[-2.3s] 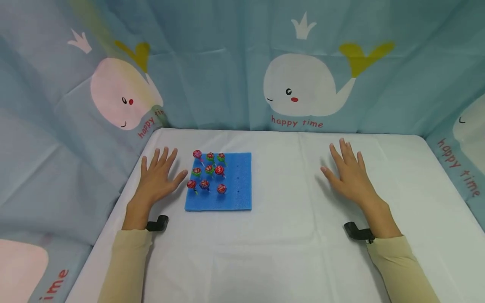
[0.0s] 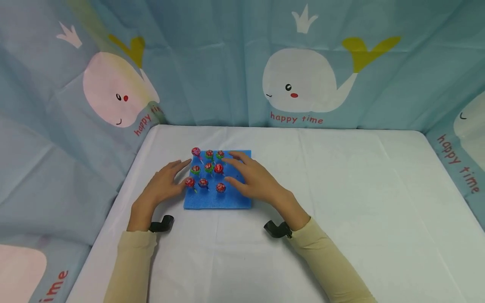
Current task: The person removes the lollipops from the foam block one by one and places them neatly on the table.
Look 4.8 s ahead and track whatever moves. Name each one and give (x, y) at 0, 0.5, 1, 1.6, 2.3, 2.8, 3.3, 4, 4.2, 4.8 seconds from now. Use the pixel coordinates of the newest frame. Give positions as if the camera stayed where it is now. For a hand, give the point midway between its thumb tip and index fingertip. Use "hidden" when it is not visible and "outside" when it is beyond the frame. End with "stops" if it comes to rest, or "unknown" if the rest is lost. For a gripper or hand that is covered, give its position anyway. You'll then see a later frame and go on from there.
purple lollipop: (221, 188) (221, 188) (220, 189) (219, 187) (217, 189) (219, 187) (218, 184) (232, 175) (239, 172) (255, 169)
right hand: (218, 172) (213, 186) (213, 193) (210, 191) (210, 193) (211, 191) (211, 189) (225, 178) (232, 174) (249, 169)

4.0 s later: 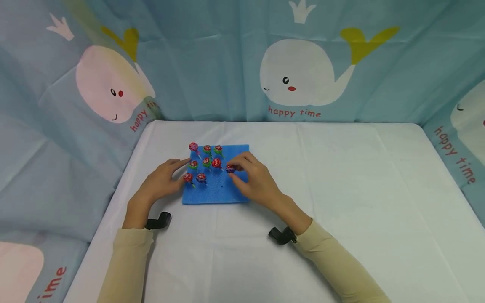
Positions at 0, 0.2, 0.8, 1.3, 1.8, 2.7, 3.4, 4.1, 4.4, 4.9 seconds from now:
purple lollipop: (230, 170) (237, 167) (254, 163) (261, 161) stops
right hand: (224, 173) (230, 169) (247, 164) (254, 162) (257, 160) (255, 161) (246, 159) (230, 163) (223, 163) (213, 166)

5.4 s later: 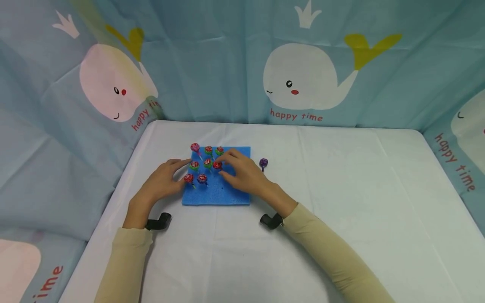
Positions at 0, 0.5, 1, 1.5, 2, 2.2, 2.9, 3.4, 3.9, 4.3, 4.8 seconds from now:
red lollipop: (217, 166) (217, 167) (217, 165) (220, 163) (234, 163) (240, 164) (254, 164) (260, 162) (266, 162) (270, 162) (272, 161)
right hand: (212, 169) (209, 170) (209, 168) (212, 165) (227, 165) (233, 165) (247, 165) (253, 164) (260, 162) (264, 163) (266, 162)

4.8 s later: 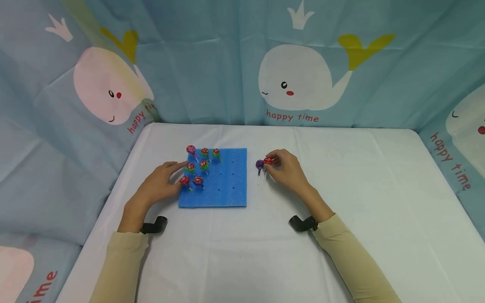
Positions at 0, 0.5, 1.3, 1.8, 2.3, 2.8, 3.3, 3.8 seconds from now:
right hand: (262, 163) (262, 163) (262, 163) (263, 162) (258, 162) (248, 161) (235, 166) (224, 170)

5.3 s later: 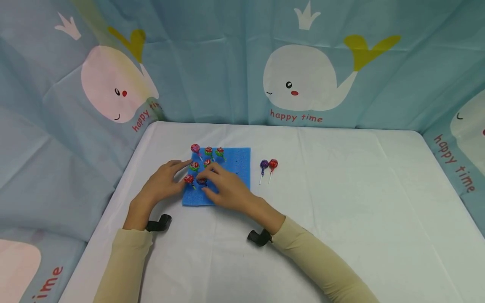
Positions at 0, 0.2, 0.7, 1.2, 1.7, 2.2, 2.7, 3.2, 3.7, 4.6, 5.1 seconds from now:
purple lollipop: (202, 181) (202, 182) (201, 182) (201, 182) (201, 179) (203, 179) (206, 178) (224, 174) (239, 171) (252, 167) (259, 167)
right hand: (194, 186) (193, 187) (191, 186) (192, 186) (192, 183) (193, 182) (196, 180) (215, 175) (231, 173) (246, 167) (253, 167)

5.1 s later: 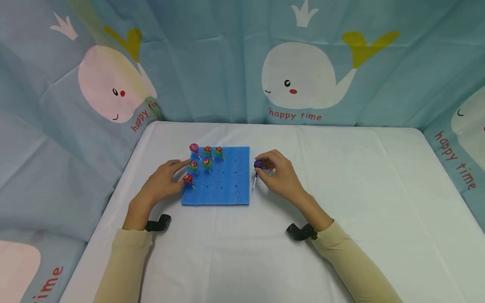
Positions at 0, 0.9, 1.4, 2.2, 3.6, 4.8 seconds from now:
purple lollipop: (258, 166) (275, 160) (281, 160) stops
right hand: (252, 166) (269, 160) (275, 160) (275, 160) (272, 157) (233, 164)

